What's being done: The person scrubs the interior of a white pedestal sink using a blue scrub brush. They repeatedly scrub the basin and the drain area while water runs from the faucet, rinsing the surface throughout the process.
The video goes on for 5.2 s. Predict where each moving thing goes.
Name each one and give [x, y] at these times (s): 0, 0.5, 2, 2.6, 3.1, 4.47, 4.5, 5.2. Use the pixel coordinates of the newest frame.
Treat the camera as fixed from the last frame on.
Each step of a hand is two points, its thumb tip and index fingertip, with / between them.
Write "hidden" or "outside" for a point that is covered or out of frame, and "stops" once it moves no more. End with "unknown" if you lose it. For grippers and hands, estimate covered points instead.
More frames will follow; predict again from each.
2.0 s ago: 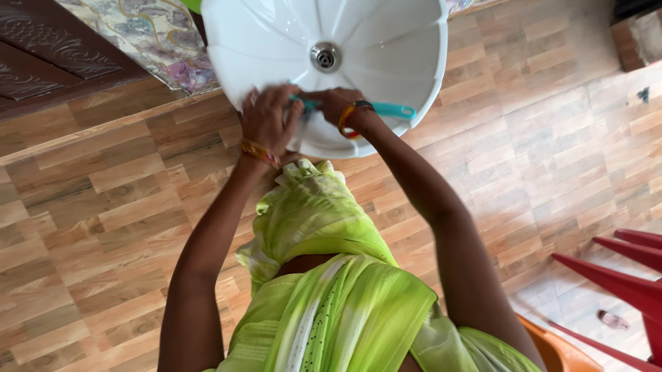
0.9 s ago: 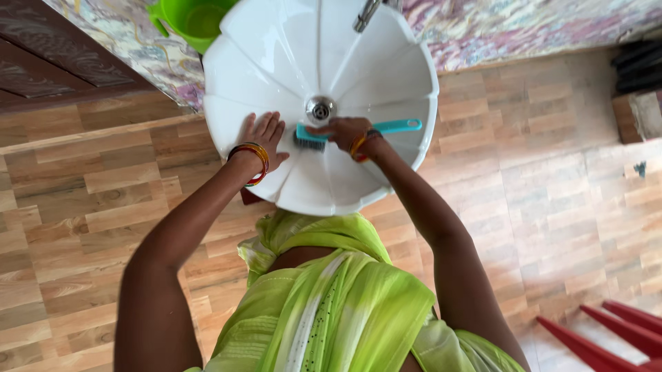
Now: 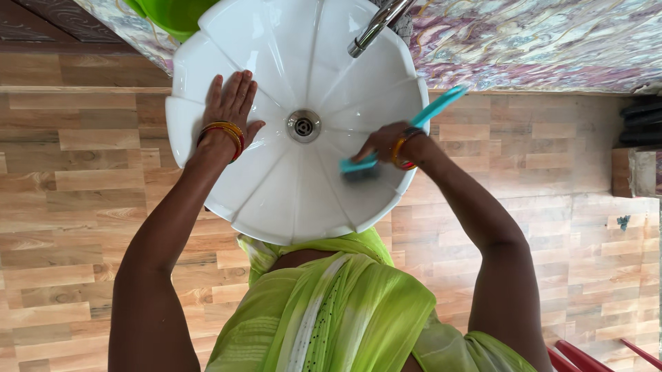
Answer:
blue scrub brush: [403, 132] [402, 120] [398, 116] [396, 120] [342, 119] [372, 143] [389, 136] [320, 129]
left hand: [262, 122]/[253, 81] [260, 122]/[252, 81] [287, 113]/[278, 72] [302, 87]/[296, 49] [287, 168]/[279, 131] [238, 170]/[235, 153] [234, 171]/[232, 154] [202, 170]/[180, 142]
right hand: [379, 160]/[351, 161] [368, 137]/[345, 133] [389, 107]/[368, 76] [366, 107]/[363, 91] [323, 105]/[299, 66] [331, 143]/[321, 110] [343, 135]/[334, 101] [281, 151]/[251, 132]

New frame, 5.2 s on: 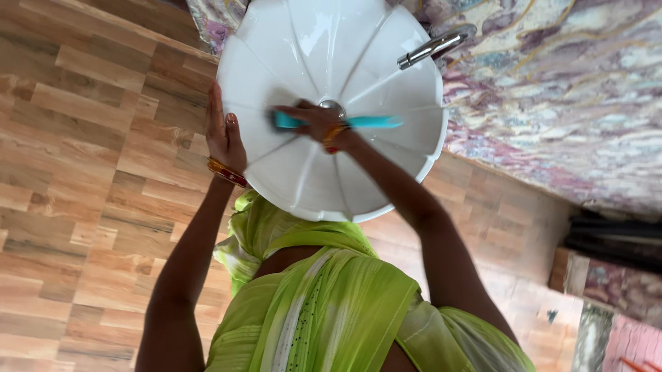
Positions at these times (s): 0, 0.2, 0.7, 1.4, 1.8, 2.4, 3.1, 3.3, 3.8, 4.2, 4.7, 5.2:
blue scrub brush: [336, 122] [314, 116] [309, 130] [325, 146] [381, 137] [385, 147] [417, 91] [425, 62] [407, 112] [414, 129] [383, 153] [359, 132]
left hand: [229, 114]/[216, 84] [243, 116]/[222, 85] [259, 113]/[226, 91] [295, 200]/[267, 186] [288, 216]/[265, 190] [295, 198]/[267, 192] [330, 166]/[317, 172] [322, 166]/[304, 154] [324, 180]/[303, 160] [334, 196]/[312, 191] [347, 204]/[326, 196] [351, 209]/[321, 205]
right hand: [294, 131]/[275, 104] [285, 129]/[262, 105] [281, 149]/[260, 127] [300, 174]/[274, 154] [354, 176]/[328, 167] [346, 150]/[330, 124] [380, 128]/[367, 112] [376, 110]/[374, 88] [369, 151]/[353, 133] [397, 176]/[374, 166] [351, 166]/[337, 150] [327, 132]/[316, 107]

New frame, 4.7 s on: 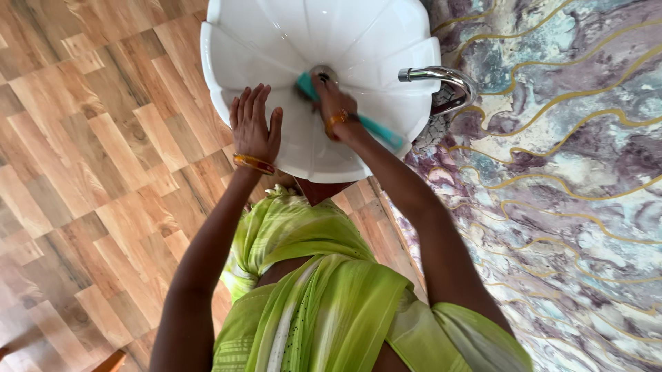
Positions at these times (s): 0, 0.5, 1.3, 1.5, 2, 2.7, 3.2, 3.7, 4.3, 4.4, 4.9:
blue scrub brush: [350, 114] [344, 80] [390, 125] [392, 124] [395, 101] [338, 57] [417, 70] outside [345, 7] [339, 18] [344, 27]
left hand: [277, 108]/[264, 88] [276, 116]/[254, 91] [333, 121]/[314, 85] [353, 133]/[338, 105] [309, 80]/[305, 40] outside outside outside outside outside outside
right hand: [315, 101]/[313, 76] [317, 53]/[325, 23] [366, 102]/[379, 74] [368, 103]/[381, 75] [370, 77]/[385, 44] [322, 30]/[314, 1] [395, 46]/[402, 7] outside outside outside [350, 10]/outside

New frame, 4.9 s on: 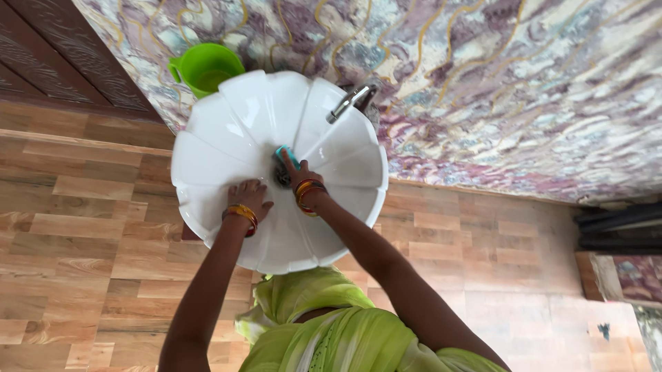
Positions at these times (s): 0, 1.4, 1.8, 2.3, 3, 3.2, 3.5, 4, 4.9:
blue scrub brush: [309, 188] [347, 194] [334, 190] [317, 205] [336, 169] [353, 135] [352, 140] [349, 145] [294, 200]
left hand: [270, 204]/[263, 184] [279, 184]/[273, 154] [280, 188]/[276, 161] [270, 198]/[275, 172] [269, 200]/[276, 177] stops
right hand: [302, 176]/[289, 145] [336, 183]/[329, 154] [326, 194]/[347, 162] [312, 202]/[332, 177] [330, 170]/[345, 155] [345, 138]/[357, 124] [347, 140]/[359, 125] [342, 148]/[355, 133] [297, 203]/[304, 181]

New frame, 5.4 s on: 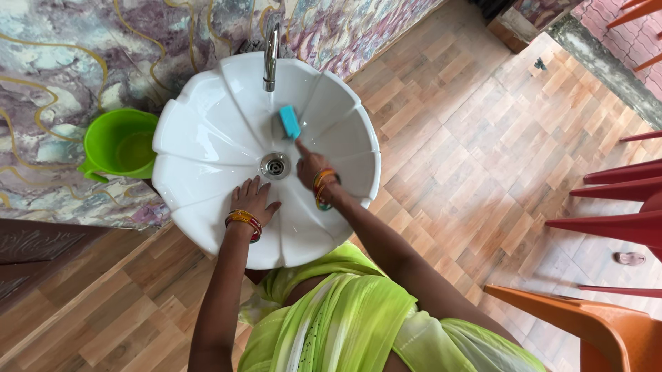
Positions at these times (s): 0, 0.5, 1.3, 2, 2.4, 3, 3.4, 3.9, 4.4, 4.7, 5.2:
blue scrub brush: [306, 158] [287, 187] [271, 143] [296, 187] [297, 185] [285, 170] [295, 179] [295, 191] [315, 189] [368, 133] [391, 137]
left hand: [279, 205]/[266, 184] [278, 206]/[262, 184] [281, 208]/[266, 188] [281, 210]/[267, 188] [283, 209]/[268, 188] [279, 209]/[266, 188] [283, 214]/[268, 186] [261, 173]/[244, 139] [261, 167]/[244, 128] stops
right hand: [303, 155]/[300, 130] [284, 182]/[271, 160] [271, 155]/[264, 124] [293, 184]/[280, 159] [291, 180]/[284, 152] [278, 168]/[271, 139] [290, 178]/[279, 147] [295, 182]/[281, 161] [325, 186]/[307, 170] [365, 147]/[347, 128] [384, 147]/[363, 145]

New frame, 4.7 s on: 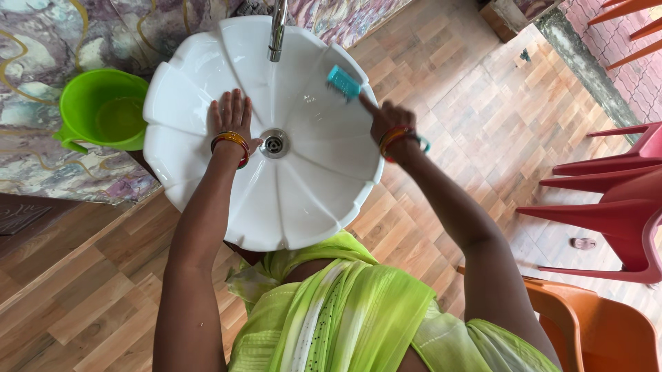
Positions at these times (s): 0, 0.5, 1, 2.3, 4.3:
blue scrub brush: [379, 111] [402, 118] [405, 143] [260, 142] [321, 206]
left hand: [260, 139]/[246, 95] [259, 139]/[247, 96] [255, 138]/[248, 97] [201, 71]/[181, 54] unknown
right hand: [375, 126]/[356, 103] [394, 127]/[371, 123] [393, 150]/[372, 159] [254, 148]/[236, 138] [318, 199]/[297, 197]

